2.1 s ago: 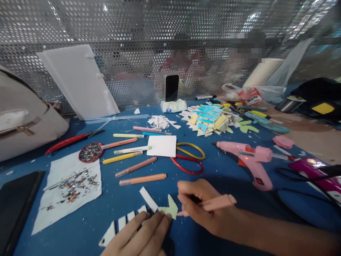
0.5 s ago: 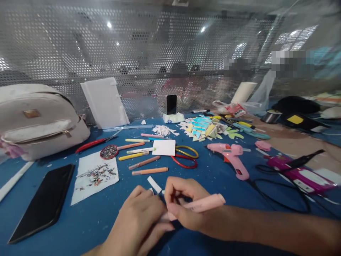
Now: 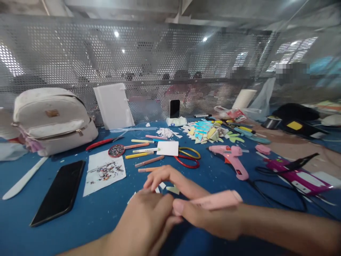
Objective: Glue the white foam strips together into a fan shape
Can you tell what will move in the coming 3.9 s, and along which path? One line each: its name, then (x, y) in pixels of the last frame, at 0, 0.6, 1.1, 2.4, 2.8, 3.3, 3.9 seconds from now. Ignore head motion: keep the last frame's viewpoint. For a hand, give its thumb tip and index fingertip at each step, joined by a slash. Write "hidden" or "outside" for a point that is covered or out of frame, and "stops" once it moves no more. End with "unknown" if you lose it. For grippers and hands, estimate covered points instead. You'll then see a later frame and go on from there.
pink highlighter: (210, 203) (140, 146) (137, 139) (146, 137) (146, 123) (147, 116) (171, 97)
pale yellow-green highlighter: (141, 141) (141, 141) (141, 141) (139, 141) (143, 136) (145, 132) (164, 121)
orange marker: (148, 170) (148, 170) (148, 161) (145, 156) stops
left hand: (177, 216)/(172, 218) (137, 155)/(135, 152) (132, 144)/(130, 142) (141, 155)/(140, 150) (141, 143)/(140, 135) (142, 135)/(140, 132) (152, 128)/(151, 124)
right hand: (171, 206)/(153, 192) (148, 169)/(152, 163) (156, 163)/(155, 162) (150, 143)/(150, 139) (149, 130)/(150, 127) (146, 123)/(148, 122) (164, 108)/(164, 111)

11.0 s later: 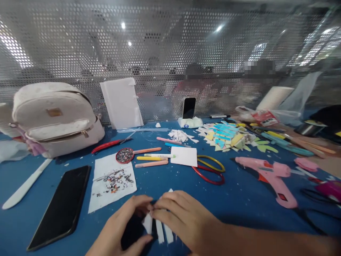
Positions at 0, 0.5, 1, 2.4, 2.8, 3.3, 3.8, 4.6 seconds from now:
triangular foam piece with hole: (148, 223) (143, 208) (143, 217) (143, 224) (139, 226) (141, 229) (142, 228) (143, 226)
white and green foam strip: (160, 231) (160, 231) (160, 231) (149, 203) (151, 207) (151, 217) (151, 228) (152, 230)
white and green foam strip: (169, 233) (169, 233) (169, 233) (169, 233) (169, 233) hidden hidden (165, 218)
left hand: (144, 229)/(151, 201) (133, 206)/(141, 183) (145, 225)/(146, 199) (141, 230)/(148, 211) (146, 238)/(148, 214) (143, 231)/(140, 223) (144, 232)/(145, 221) (141, 230)/(145, 218)
right hand: outside/(152, 214) (164, 247)/(155, 211) (166, 250)/(154, 213) (151, 224)/(146, 192) (154, 223)/(143, 197) (160, 233)/(133, 195) (154, 244)/(134, 202) (175, 236)/(166, 208)

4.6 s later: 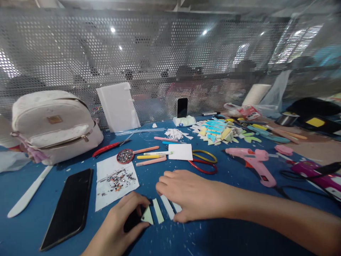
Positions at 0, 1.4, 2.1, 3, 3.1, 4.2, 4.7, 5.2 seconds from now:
white and green foam strip: (167, 206) (160, 217) (163, 210) stops
white and green foam strip: (177, 208) hidden (179, 207) (170, 205) (171, 204) (171, 207) stops
white and green foam strip: hidden hidden hidden hidden hidden (172, 187) (183, 206) (179, 200)
left hand: (146, 220)/(149, 209) (147, 218)/(149, 210) (145, 218)/(149, 210) (146, 219)/(151, 208) (147, 219)/(150, 208) (150, 217)/(152, 202) (149, 217)/(151, 202) (148, 219)/(152, 205)
right hand: (176, 220)/(167, 198) (159, 239)/(161, 203) (181, 220)/(172, 197) (169, 206)/(163, 198) (171, 219)/(164, 196) (180, 188)/(169, 182) (175, 198)/(174, 196) (174, 190)/(172, 194)

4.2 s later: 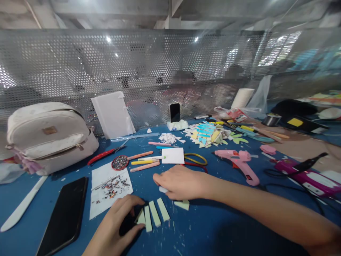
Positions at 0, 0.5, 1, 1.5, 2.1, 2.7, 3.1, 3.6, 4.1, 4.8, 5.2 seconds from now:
triangular foam piece with hole: (141, 218) (141, 218) (141, 219) (139, 217) (140, 216) (141, 216) (141, 216) (139, 219) (139, 226) (137, 226) (141, 218)
white and green foam strip: (163, 190) (172, 208) (169, 202) (170, 200) (166, 204) (168, 207) stops
green V-shaped foam piece: (183, 205) (183, 205) (183, 205) hidden hidden (179, 197) (173, 189) (168, 191) (177, 198) (186, 201) hidden
right hand: (170, 191)/(160, 185) (165, 201)/(165, 199) (164, 193)/(162, 197) (175, 213)/(164, 192) (167, 220)/(162, 195) (190, 212)/(171, 187) (178, 195)/(174, 191) (175, 195)/(164, 187) (185, 199)/(177, 200) (187, 201)/(179, 196) (165, 228)/(159, 192)

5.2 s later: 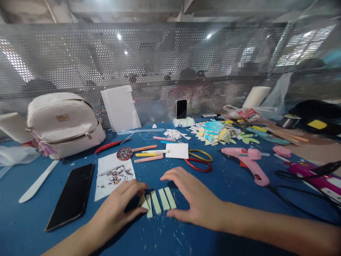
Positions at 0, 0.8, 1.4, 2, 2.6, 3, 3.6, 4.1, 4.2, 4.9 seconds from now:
triangular foam piece with hole: (143, 203) hidden hidden (138, 197) (138, 197) (138, 197) (138, 197) (138, 197) (138, 197) hidden
white and green foam strip: (149, 206) (144, 201) (146, 201) (146, 201) (146, 201) (146, 201) (146, 201) (144, 198) (143, 197) (146, 188)
left hand: (145, 205)/(149, 190) (136, 200)/(146, 197) (137, 200)/(145, 195) (135, 197)/(142, 192) (133, 197)/(142, 193) (143, 215)/(147, 195) (143, 210)/(147, 190) (141, 206)/(147, 185) (138, 202)/(148, 186) (142, 200)/(152, 197)
right hand: (167, 215)/(162, 182) (177, 199)/(162, 192) (181, 191)/(170, 187) (183, 186)/(174, 186) (183, 187)/(174, 190) (182, 188)/(175, 194) (182, 189)/(176, 198) (184, 189)/(177, 202) (184, 189)/(176, 201) (182, 192)/(175, 204)

